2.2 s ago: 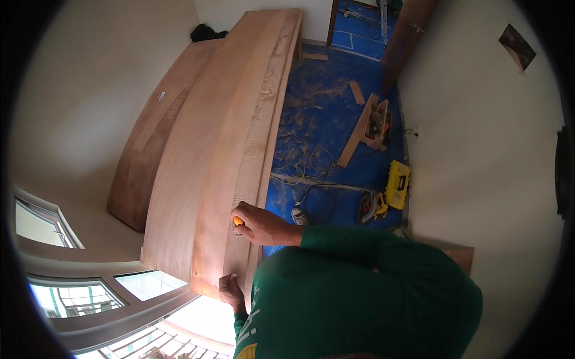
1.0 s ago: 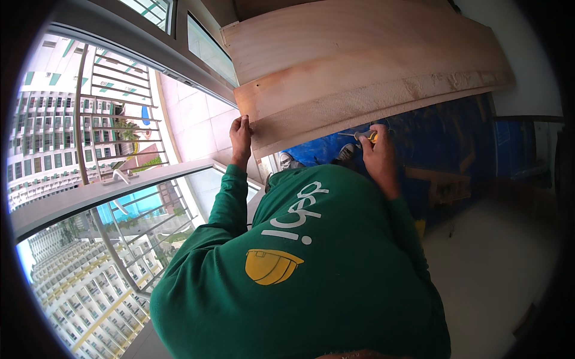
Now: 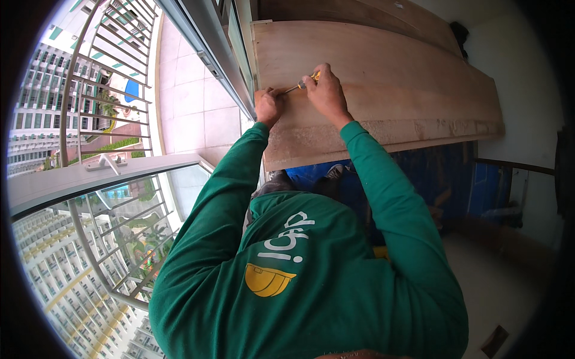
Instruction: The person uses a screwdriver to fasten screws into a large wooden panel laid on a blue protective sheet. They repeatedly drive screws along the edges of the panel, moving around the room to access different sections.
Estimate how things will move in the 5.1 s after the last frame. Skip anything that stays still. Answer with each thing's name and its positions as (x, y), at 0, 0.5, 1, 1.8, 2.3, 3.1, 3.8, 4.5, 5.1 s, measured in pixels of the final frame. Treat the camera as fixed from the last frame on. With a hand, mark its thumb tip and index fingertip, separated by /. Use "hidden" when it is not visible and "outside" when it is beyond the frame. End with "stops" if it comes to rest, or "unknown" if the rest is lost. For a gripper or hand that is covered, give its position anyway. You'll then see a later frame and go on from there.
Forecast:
yellow and black screwdriver: (302, 84) (297, 82) (299, 88) (282, 66) (294, 83) (296, 77) (296, 72) (294, 82) (290, 82)
left hand: (284, 95)/(284, 89) (284, 96)/(284, 91) (303, 92)/(298, 78) (287, 81)/(283, 76) (301, 91)/(294, 84) (300, 84)/(295, 77) (300, 83)/(296, 74) (298, 89)/(292, 81) (295, 90)/(289, 81)
right hand: (305, 76)/(317, 70) (294, 75)/(312, 72) (303, 89)/(313, 86) (270, 60)/(276, 51) (289, 56)/(297, 76) (299, 48)/(299, 69) (296, 45)/(297, 65) (288, 47)/(296, 68) (277, 51)/(289, 72)

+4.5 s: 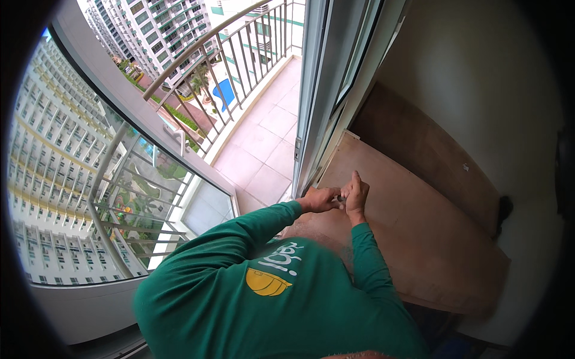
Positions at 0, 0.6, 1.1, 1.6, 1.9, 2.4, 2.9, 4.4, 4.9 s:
right hand: (355, 173)/(350, 191) (346, 170)/(344, 191) (357, 172)/(348, 185) (352, 173)/(344, 188) (354, 172)/(351, 192) (350, 170)/(344, 189) (352, 172)/(346, 186) (353, 190)/(352, 191) (357, 169)/(348, 189)

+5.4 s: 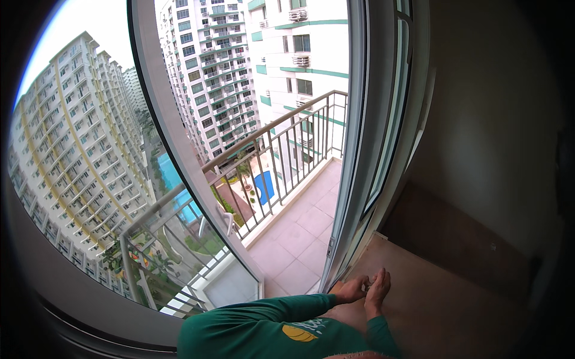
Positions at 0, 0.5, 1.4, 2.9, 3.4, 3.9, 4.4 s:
yellow and black screwdriver: (367, 286) (367, 286) (364, 288) (382, 291) stops
left hand: (371, 292)/(367, 284) (368, 293)/(368, 286) (364, 295)/(364, 287) (380, 299)/(380, 286) (379, 300)/(384, 291) (377, 298)/(380, 295) (361, 295)/(363, 297)
right hand: (389, 268)/(376, 280) (386, 268)/(376, 282) (378, 269)/(370, 283) (379, 295)/(385, 288) (381, 296)/(386, 296) (381, 291)/(383, 297) (382, 289)/(383, 294)

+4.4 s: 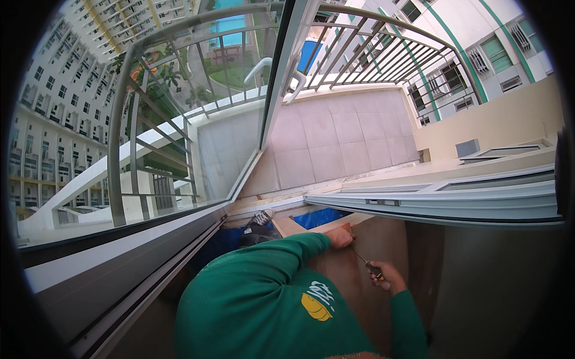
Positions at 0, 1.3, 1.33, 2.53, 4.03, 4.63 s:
right hand: (373, 262)/(369, 266) (370, 271)/(366, 276) (370, 271)/(366, 276) (372, 267)/(377, 264) (374, 270)/(370, 275) (373, 271)/(373, 278)

